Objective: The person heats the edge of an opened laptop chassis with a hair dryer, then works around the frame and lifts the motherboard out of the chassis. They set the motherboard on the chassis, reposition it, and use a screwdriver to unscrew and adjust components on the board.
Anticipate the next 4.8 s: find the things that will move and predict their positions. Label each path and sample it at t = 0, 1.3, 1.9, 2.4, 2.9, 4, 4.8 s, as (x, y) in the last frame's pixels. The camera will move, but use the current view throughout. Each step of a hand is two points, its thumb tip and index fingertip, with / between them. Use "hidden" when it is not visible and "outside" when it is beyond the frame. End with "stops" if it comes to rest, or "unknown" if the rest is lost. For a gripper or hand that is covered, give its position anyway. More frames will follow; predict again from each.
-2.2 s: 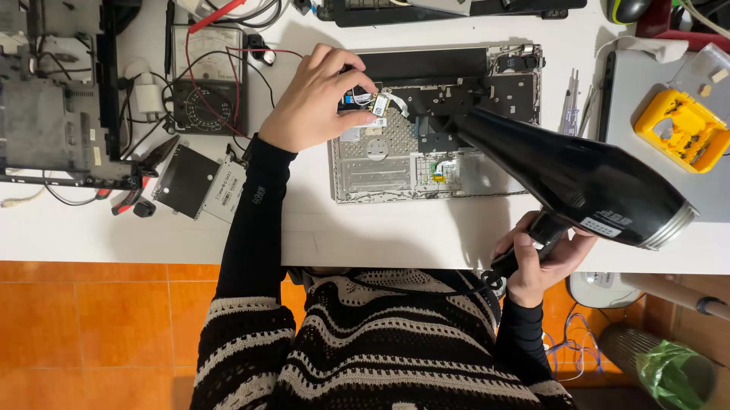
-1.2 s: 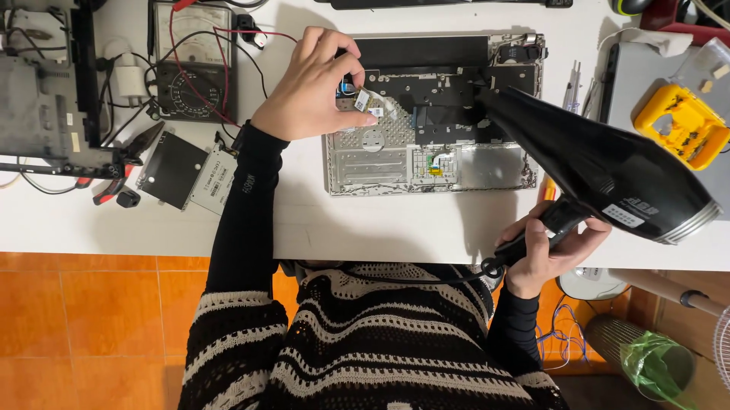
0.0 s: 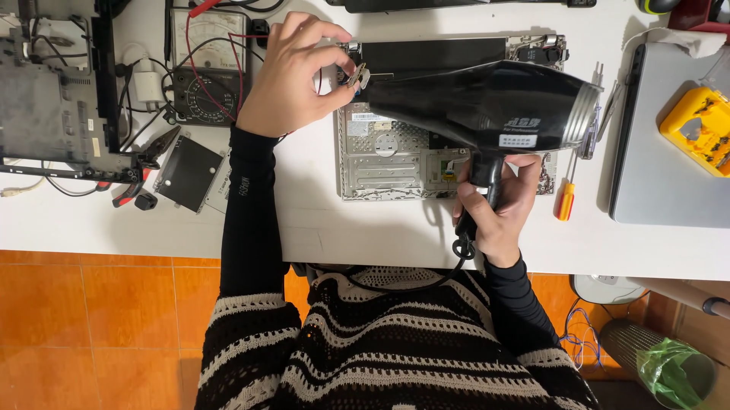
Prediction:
black hair dryer: (490, 106) (525, 78) (504, 38) (505, 54) (462, 62) (665, 124) (671, 125)
small wireless card with white label: (358, 77) (372, 92) (381, 101) stops
left hand: (354, 88)/(342, 83) (352, 100)/(347, 84) (359, 104)/(327, 24) (356, 92)/(338, 22) (363, 91)/(349, 24) (489, 118)/(517, 61) (491, 103)/(483, 75)
right hand: (463, 186)/(502, 156) (488, 168)/(529, 136) (481, 131)/(518, 94) (472, 128)/(511, 85) (453, 143)/(492, 107) (602, 186)/(651, 179) (604, 185)/(652, 182)

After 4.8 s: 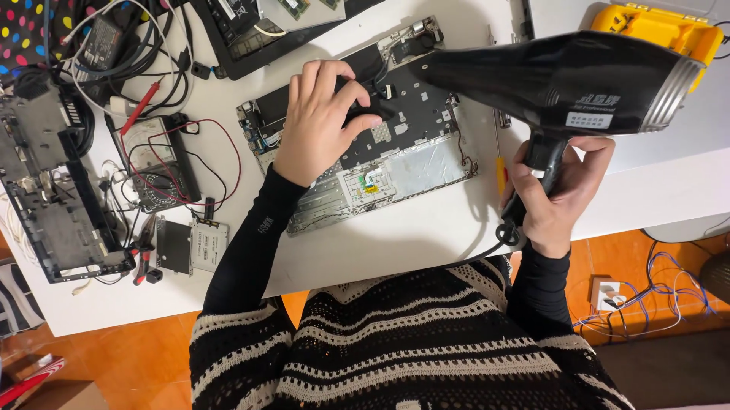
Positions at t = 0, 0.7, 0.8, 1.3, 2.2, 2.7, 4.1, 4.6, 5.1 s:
black hair dryer: (565, 85) (511, 107) (500, 117) (416, 167) (573, 75) (551, 106) hidden hidden hidden
left hand: (380, 125)/(358, 107) (374, 72)/(357, 83) (373, 67)/(357, 78) (377, 69)/(358, 92) (380, 103)/(366, 100) (370, 141)/(348, 104) (211, 210)/(188, 202) (219, 196)/(194, 188) (229, 193)/(200, 164)
right hand: (520, 166)/(568, 150) (491, 185)/(534, 147) (482, 190)/(527, 145) (433, 225)/(461, 184) (524, 160)/(581, 139) (528, 199)/(585, 158) unknown

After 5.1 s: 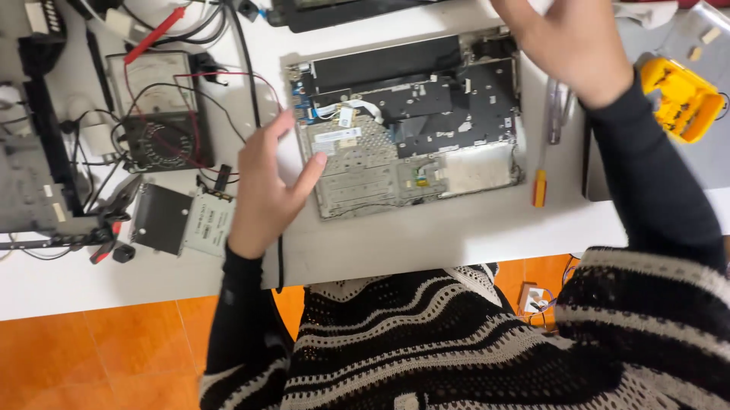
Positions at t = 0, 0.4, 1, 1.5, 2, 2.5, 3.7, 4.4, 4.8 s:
opened silver laptop chassis: (408, 123) (422, 128) (439, 138) (430, 139) (438, 134) (445, 143) (493, 161) (533, 196) (547, 208)
left hand: (315, 152)/(288, 113) (323, 100)/(289, 68) (318, 132)/(307, 89) (322, 130)/(304, 81) (327, 123)/(298, 58) (327, 113)/(323, 78) (357, 168)/(365, 120) (438, 244)/(416, 143) (450, 263)/(447, 154)
right hand: (531, 17)/(525, 15) (546, 92)/(548, 71) (551, 95)/(549, 83) (578, 88)/(576, 77) (576, 80)/(570, 83) (609, 92)/(601, 78) (598, 88)/(583, 81) (592, 80)/(572, 86) (588, 85)/(567, 79)

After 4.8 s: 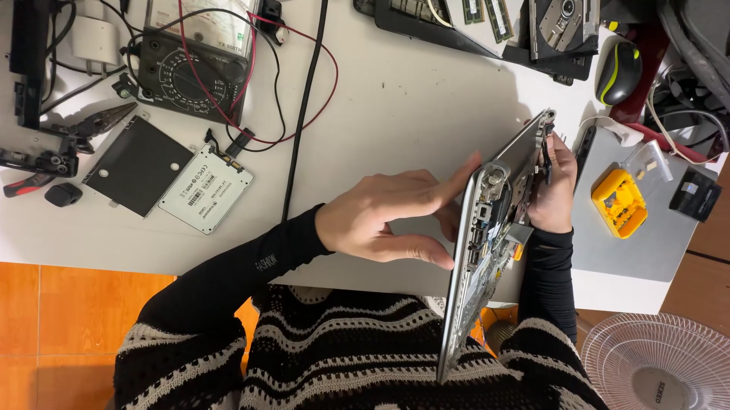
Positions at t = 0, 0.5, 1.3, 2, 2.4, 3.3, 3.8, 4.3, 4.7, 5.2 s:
opened silver laptop chassis: (496, 233) (510, 234) (489, 217) (491, 206) (487, 206) (491, 206) (458, 159) (446, 142) (433, 149) (431, 145)
left hand: (442, 273)/(477, 169) (456, 266)/(493, 190) (425, 236)/(439, 174) (377, 193)/(375, 181) (376, 196)/(382, 171) (377, 201)/(390, 156) (349, 104)/(345, 52) (352, 82)/(336, 31) (346, 81)/(314, 38) (348, 83)/(318, 51)
right hand: (550, 139)/(534, 128) (552, 133)/(529, 122) (562, 139)/(547, 146) (604, 189)/(587, 177) (602, 203)/(587, 189) (613, 225)/(599, 212) (573, 158)/(571, 154) (551, 133)/(552, 105) (538, 132)/(534, 108) (534, 134)/(530, 110)

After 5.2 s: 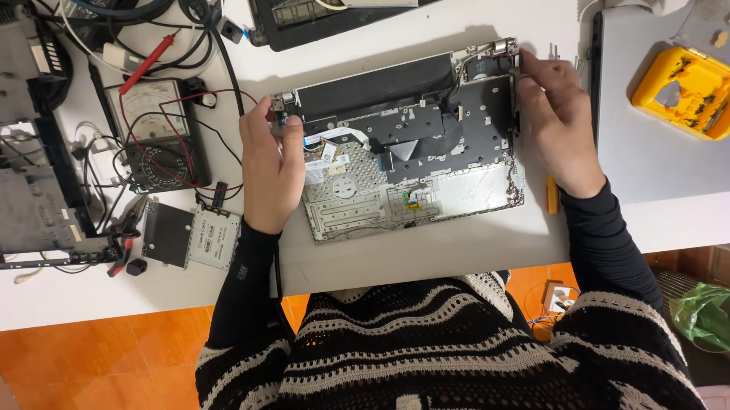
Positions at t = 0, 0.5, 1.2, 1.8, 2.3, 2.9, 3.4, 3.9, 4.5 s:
left hand: (291, 120)/(268, 100) (291, 130)/(269, 101) (327, 146)/(324, 108) (267, 106)/(277, 79) (269, 119)/(272, 92) (273, 110)/(273, 81) (275, 114)/(275, 91) (274, 114)/(274, 89) (374, 205)/(370, 182)
right hand: (526, 84)/(519, 56) (520, 85)/(516, 57) (522, 78)/(525, 48) (523, 87)/(510, 66) (550, 86)/(538, 67) (538, 91)/(519, 71) (537, 95)/(523, 75) (540, 98)/(526, 85) (468, 144)/(463, 134)

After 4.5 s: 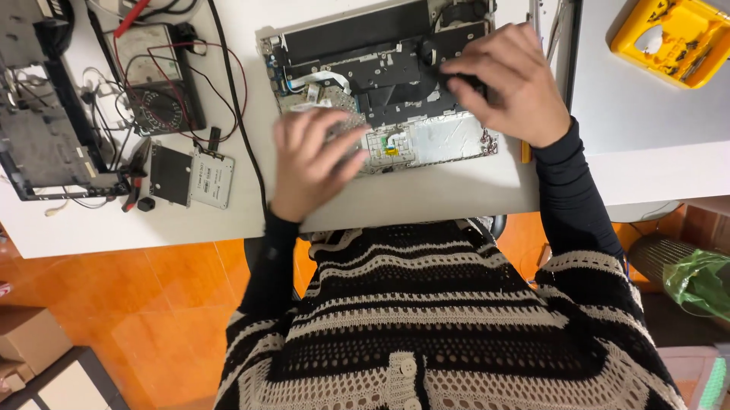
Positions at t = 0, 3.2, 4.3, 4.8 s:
left hand: (365, 151)/(359, 125) (250, 78)/(230, 19) (270, 7)/outside outside
right hand: (460, 82)/(454, 70) outside outside outside

